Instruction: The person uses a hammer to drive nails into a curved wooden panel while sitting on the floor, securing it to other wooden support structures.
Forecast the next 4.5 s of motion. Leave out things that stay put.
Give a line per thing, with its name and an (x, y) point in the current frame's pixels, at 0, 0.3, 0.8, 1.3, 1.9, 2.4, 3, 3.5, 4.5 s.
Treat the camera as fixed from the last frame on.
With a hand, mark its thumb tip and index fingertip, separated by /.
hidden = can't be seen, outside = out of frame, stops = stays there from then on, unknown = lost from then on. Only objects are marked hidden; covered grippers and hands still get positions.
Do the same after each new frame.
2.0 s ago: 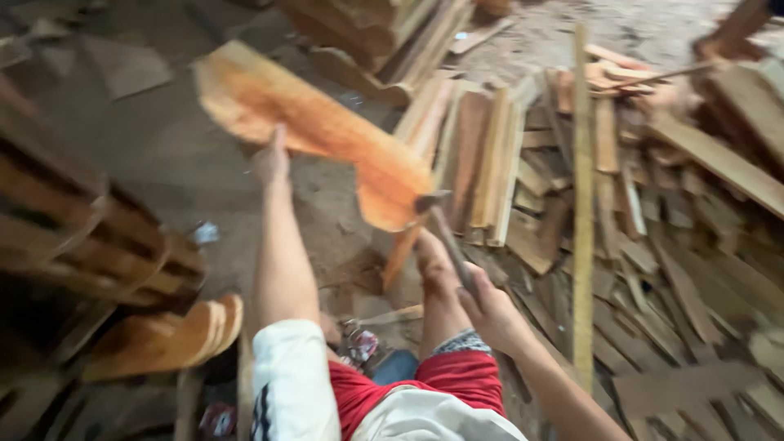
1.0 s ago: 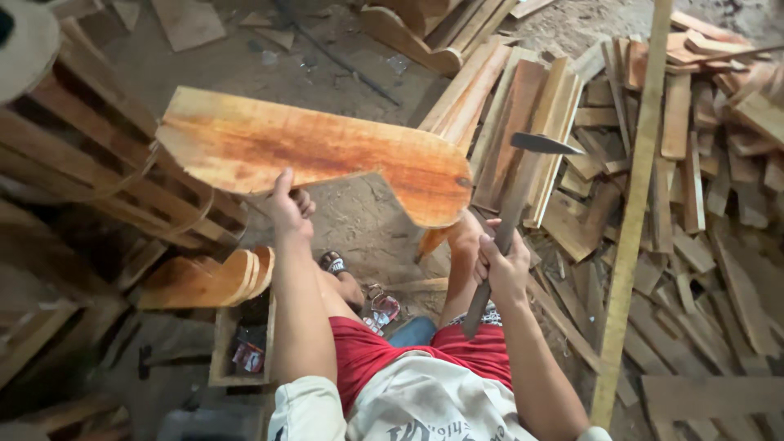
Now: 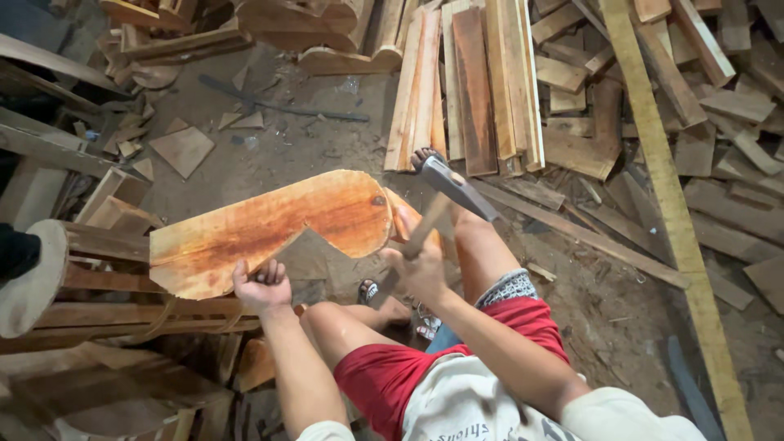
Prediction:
curved wooden panel with legs: (276, 225) (255, 216) (261, 201) (253, 199) (249, 225) (263, 215) (258, 191) (262, 191) (258, 185)
long-handled hammer: (423, 233) (376, 170) (370, 123) (376, 163) stops
pale wooden slat: (500, 76) (500, 76) (500, 76) (500, 76) (500, 76) (482, 92) (523, 192) (395, 239) (305, 235)
left hand: (238, 262)/(251, 277) (241, 256)/(254, 263) (258, 229)/(276, 240) (251, 230)/(278, 228) (233, 274)/(251, 253) (249, 256)/(262, 241) (264, 218)/(296, 219) (269, 212)/(295, 219) (277, 206)/(294, 207)
right hand: (384, 251)/(404, 212) (354, 191)/(364, 162) (368, 150)/(387, 136) (395, 251)/(385, 244) (502, 182)/(508, 179) (493, 168)/(505, 171) (560, 235)/(562, 222) (391, 270)/(365, 265) (294, 225)/(263, 223)

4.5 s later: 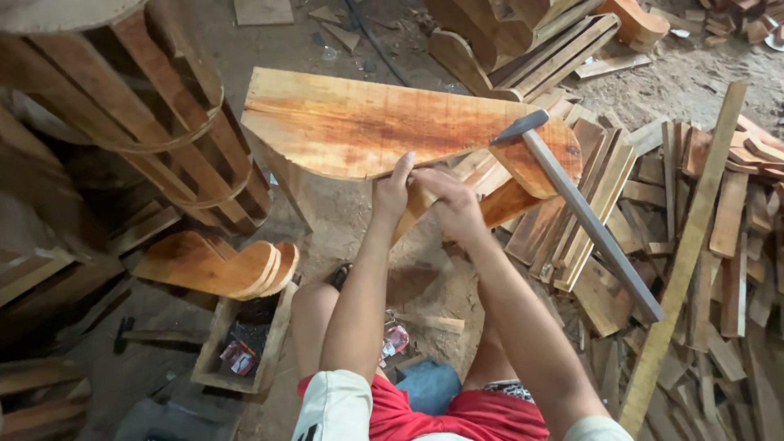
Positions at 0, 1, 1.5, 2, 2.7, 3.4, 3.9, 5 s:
curved wooden panel with legs: (407, 123) (398, 135) (410, 132) (422, 129) (422, 128) (430, 103) (426, 99) (430, 96)
long-handled hammer: (578, 206) (459, 136) (475, 135) (491, 134) (495, 132) (498, 110) (495, 99) (496, 100)
pale wooden slat: (414, 206) (414, 194) (353, 213) (354, 209) (360, 206) (365, 195) (366, 190) (369, 188)
left hand: (407, 156)/(414, 168) (397, 165)/(403, 171) (354, 196)/(337, 193) (353, 195)/(342, 177) (377, 190)/(327, 177) (365, 159)/(362, 143) (373, 149)/(369, 137) (372, 144)/(371, 133)
right hand: (436, 195)/(417, 169) (432, 138)/(450, 127) unknown

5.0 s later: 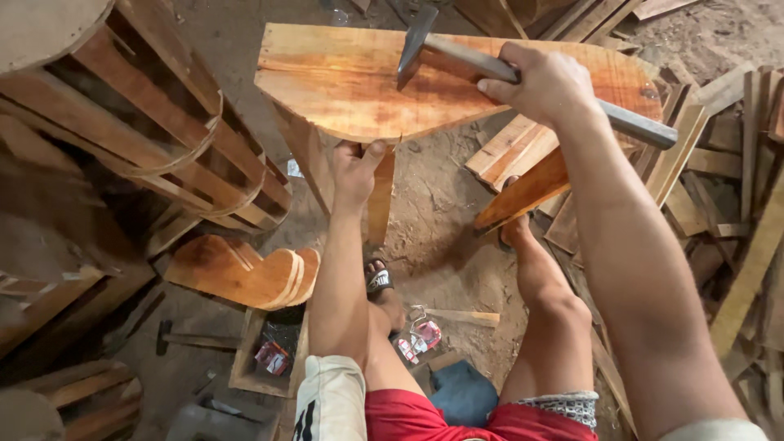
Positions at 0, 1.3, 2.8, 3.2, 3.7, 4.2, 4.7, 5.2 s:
curved wooden panel with legs: (447, 83) (446, 121) (471, 119) (449, 132) (457, 109) (464, 114) (473, 120) (476, 119)
long-handled hammer: (527, 85) (469, 118) (474, 133) (467, 136) (452, 123) (451, 133) (465, 135) (481, 135)
pale wooden slat: (381, 196) (400, 211) (405, 215) (412, 226) (391, 217) stops
small bunch of nails: hidden hidden hidden hidden hidden (438, 320) (387, 190) (408, 173)
left hand: (382, 143)/(381, 128) (366, 170)/(359, 151) (399, 181)/(389, 178) (400, 186)/(392, 170) (425, 320)/(428, 320) (439, 299)/(443, 299) (412, 185)/(402, 185) (420, 172)/(421, 162)
right hand: (483, 88)/(506, 73) (440, 154)/(487, 119) (442, 151)/(498, 104) (439, 159)/(497, 112) (424, 148)/(478, 100) (426, 159)/(479, 109) (438, 163)/(494, 112) (460, 152)/(489, 110)

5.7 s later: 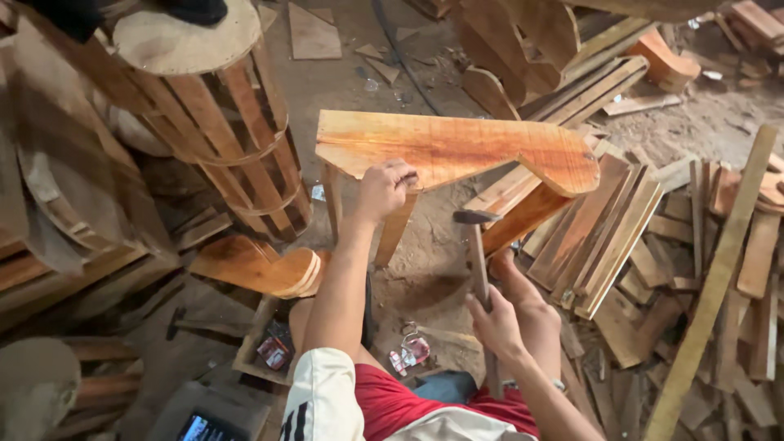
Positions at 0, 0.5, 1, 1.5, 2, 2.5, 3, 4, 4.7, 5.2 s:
curved wooden panel with legs: (453, 147) (449, 145) (436, 150) (431, 151) (426, 152) (423, 145) (426, 144) (432, 144) stops
long-handled hammer: (480, 284) (460, 244) (470, 241) (458, 236) (447, 232) (466, 224) (448, 244) (514, 193) (482, 192) (657, 275)
small bunch of nails: (407, 178) (401, 182) hidden hidden hidden (388, 175) (386, 177) hidden hidden hidden
left hand: (415, 178)/(414, 172) (408, 181)/(415, 174) (401, 188)/(398, 181) (345, 277)/(337, 264) (402, 183)/(403, 176) (398, 181)/(395, 176) (394, 179)/(397, 171) (376, 164)/(374, 163) (380, 164)/(377, 164) (382, 163)/(382, 166)
right hand: (470, 286)/(473, 272) (464, 263)/(465, 225) (471, 262)/(464, 226) (325, 323)/(307, 296) (446, 252)/(438, 223) (470, 241)/(471, 202) (446, 251)/(447, 221) (513, 245)/(526, 197) (493, 258)/(493, 211) (588, 274)/(575, 269)

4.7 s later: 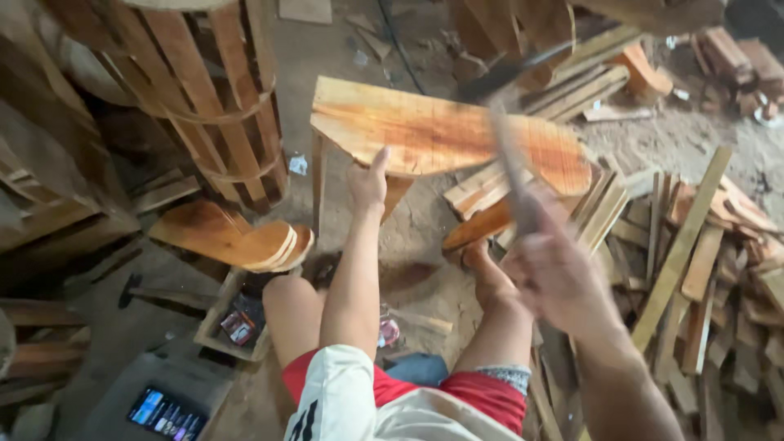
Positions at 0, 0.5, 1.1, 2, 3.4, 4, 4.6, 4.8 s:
curved wooden panel with legs: (447, 135) (446, 141) (456, 134) (466, 134) (470, 133) (461, 130) stops
long-handled hammer: (521, 184) (696, 282) (454, 229) (456, 232) (476, 215) (464, 229) (594, 201) (470, 228)
left hand: (386, 153)/(381, 153) (386, 153)/(385, 157) (388, 147)/(386, 150) (362, 189)/(358, 193) (409, 162)/(411, 158) (363, 147)/(359, 168) (364, 141)/(365, 142) (364, 138)/(364, 133)
right hand: (528, 254)/(529, 205) (620, 278)/(606, 272) (454, 239)/(461, 208) (461, 233)/(450, 214) (473, 226)/(473, 200) (463, 238)/(462, 216) (548, 258)/(535, 236) (490, 266)/(487, 258)

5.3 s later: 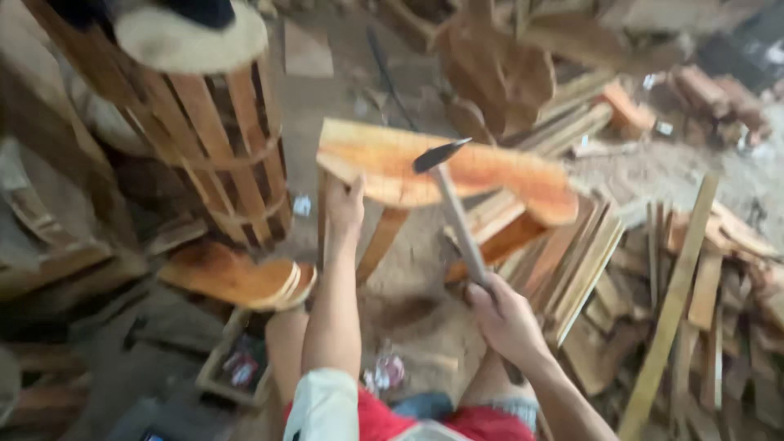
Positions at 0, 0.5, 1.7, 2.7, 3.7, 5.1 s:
curved wooden panel with legs: (447, 165) (438, 166) (466, 164) stops
long-handled hammer: (466, 245) (451, 241) (447, 260) (444, 248) (460, 253) (461, 248)
left hand: (361, 172)/(341, 156) (357, 174)/(358, 179) (373, 285)/(378, 291) (348, 226)/(346, 229) (398, 190)/(394, 186) (417, 195)/(413, 186)
right hand: (475, 293)/(471, 283) (463, 291)/(456, 297) (449, 286)/(455, 282) (450, 294)/(449, 300) (464, 284)/(463, 291) (467, 288)/(464, 301)

